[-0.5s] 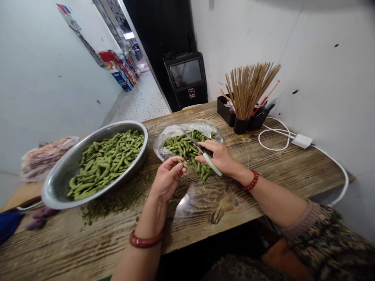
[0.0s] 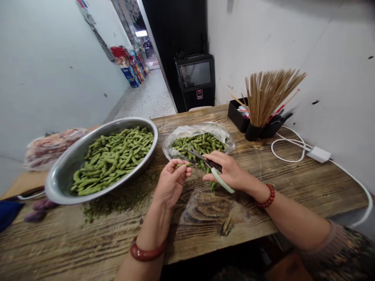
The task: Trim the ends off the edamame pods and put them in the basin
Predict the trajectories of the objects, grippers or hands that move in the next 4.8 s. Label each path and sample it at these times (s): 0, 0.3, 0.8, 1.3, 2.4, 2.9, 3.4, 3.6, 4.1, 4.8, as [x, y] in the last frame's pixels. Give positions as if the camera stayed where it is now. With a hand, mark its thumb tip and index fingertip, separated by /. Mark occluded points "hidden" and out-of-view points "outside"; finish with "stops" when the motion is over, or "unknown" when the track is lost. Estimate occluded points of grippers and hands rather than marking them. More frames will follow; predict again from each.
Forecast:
scissors with pale green handles: [211, 166] [209, 173] [209, 174] [209, 169] [207, 173] [209, 169] [208, 169] [207, 171] [207, 170] [210, 170]
handful of edamame pods: [183, 165] [186, 168] [198, 176] [186, 163] [186, 170] [187, 167] [182, 162] [183, 164] [184, 169] [187, 168]
left hand: [189, 165]/[183, 164] [193, 169]/[188, 167] [209, 180]/[210, 181] [188, 166]/[188, 162] [196, 169]/[195, 169] [192, 169]/[192, 167] [186, 164]/[184, 159] [187, 166]/[186, 160] [194, 169]/[195, 167] [195, 169]/[195, 166]
right hand: [204, 179]/[202, 159] [204, 188]/[198, 166] [204, 183]/[200, 167] [203, 181]/[198, 160] [204, 190]/[197, 168] [204, 182]/[200, 165] [204, 183]/[198, 161] [204, 185]/[197, 162] [204, 183]/[197, 164] [206, 179]/[199, 163]

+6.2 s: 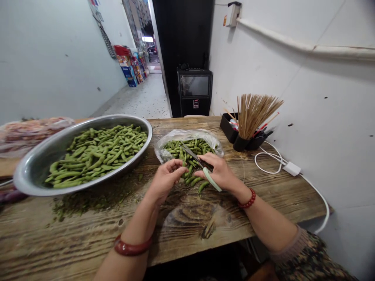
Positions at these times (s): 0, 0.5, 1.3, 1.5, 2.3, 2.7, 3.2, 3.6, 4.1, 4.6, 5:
handful of edamame pods: [181, 167] [181, 168] [178, 167] [179, 169] [177, 161] [176, 162] [178, 162] [173, 161] [185, 169] [185, 168] [187, 172]
left hand: [188, 168]/[187, 166] [188, 171]/[189, 168] [185, 167]/[187, 167] [187, 169]/[189, 167] [178, 163]/[178, 161] [179, 162]/[178, 160] [180, 163]/[180, 161] [175, 161]/[174, 161] [190, 172]/[189, 171] [184, 169]/[185, 172] [190, 171]/[189, 175]
right hand: [196, 175]/[195, 160] [195, 187]/[190, 165] [195, 185]/[191, 168] [194, 189]/[191, 167] [194, 180]/[193, 160] [193, 185]/[192, 162] [193, 183]/[192, 163] [194, 178]/[194, 164] [196, 173]/[196, 159] [196, 171]/[197, 157] [197, 173]/[193, 163]

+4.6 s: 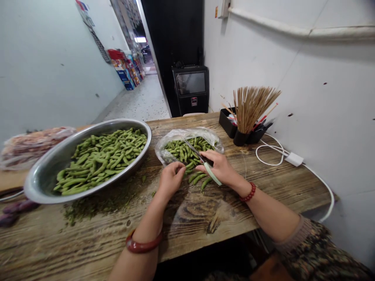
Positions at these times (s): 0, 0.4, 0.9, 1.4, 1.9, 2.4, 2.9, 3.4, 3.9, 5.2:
scissors with pale green handles: [203, 162] [202, 166] [200, 167] [201, 166] [199, 170] [200, 170] [199, 168] [198, 170] [198, 170] [202, 165]
handful of edamame pods: [186, 166] [188, 170] [186, 170] [178, 168] [176, 169] [175, 169] [171, 179] [173, 179] [173, 180] [185, 172]
left hand: [184, 168]/[186, 171] [191, 169]/[190, 173] [195, 171]/[193, 170] [187, 164]/[185, 165] [186, 166]/[186, 165] [186, 167]/[184, 167] [181, 163]/[180, 160] [184, 164]/[184, 163] [183, 165]/[184, 163] [185, 175]/[184, 176]
right hand: [197, 169]/[196, 156] [197, 171]/[193, 161] [196, 173]/[192, 159] [194, 177]/[193, 159] [194, 187]/[190, 165] [194, 183]/[191, 169] [193, 185]/[190, 164] [193, 186]/[189, 165] [193, 188]/[189, 165] [195, 174]/[194, 160]

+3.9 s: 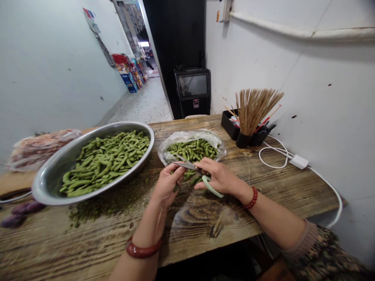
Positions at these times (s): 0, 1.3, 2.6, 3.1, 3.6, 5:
handful of edamame pods: [176, 183] [188, 174] [173, 183] [172, 184] [171, 183] [175, 182]
left hand: [186, 167]/[187, 165] [187, 177]/[187, 178] [183, 166]/[179, 167] [182, 166]/[181, 165] [180, 165]/[179, 162] [185, 165]/[186, 162]
right hand: [196, 190]/[192, 167] [198, 176]/[197, 162] [197, 183]/[194, 166] [197, 184]/[193, 168] [197, 186]/[193, 170] [197, 182]/[193, 168]

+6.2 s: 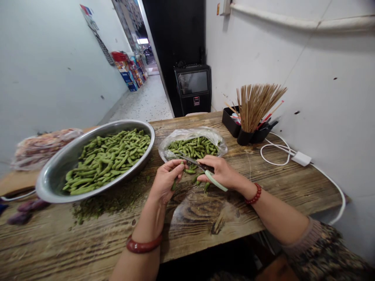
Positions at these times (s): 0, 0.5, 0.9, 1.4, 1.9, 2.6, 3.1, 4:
handful of edamame pods: [175, 181] [175, 183] [176, 179] [172, 182] [176, 184] [180, 168] [178, 170] [176, 174]
left hand: [187, 166]/[185, 164] [189, 168]/[187, 166] [189, 168]/[186, 167] [181, 162]/[177, 163] [187, 165]/[182, 166] [188, 166]/[188, 167] [189, 176]/[190, 175] [188, 166]/[185, 164]

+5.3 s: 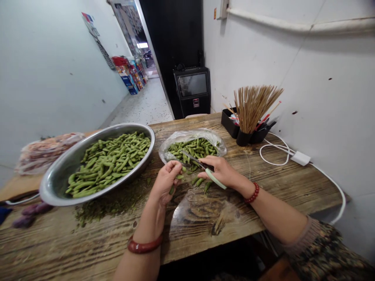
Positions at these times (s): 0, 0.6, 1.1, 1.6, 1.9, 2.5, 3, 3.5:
handful of edamame pods: [174, 184] [176, 184] [179, 187] [177, 181] [179, 182] [185, 180] stops
left hand: [185, 165]/[181, 168] [185, 165]/[183, 164] [188, 165]/[187, 171] [183, 163]/[186, 163] [185, 164]/[187, 169] [188, 166]/[190, 172] stops
right hand: [198, 178]/[196, 166] [198, 183]/[193, 166] [198, 181]/[193, 166] [200, 170]/[199, 157] [198, 181]/[194, 164] stops

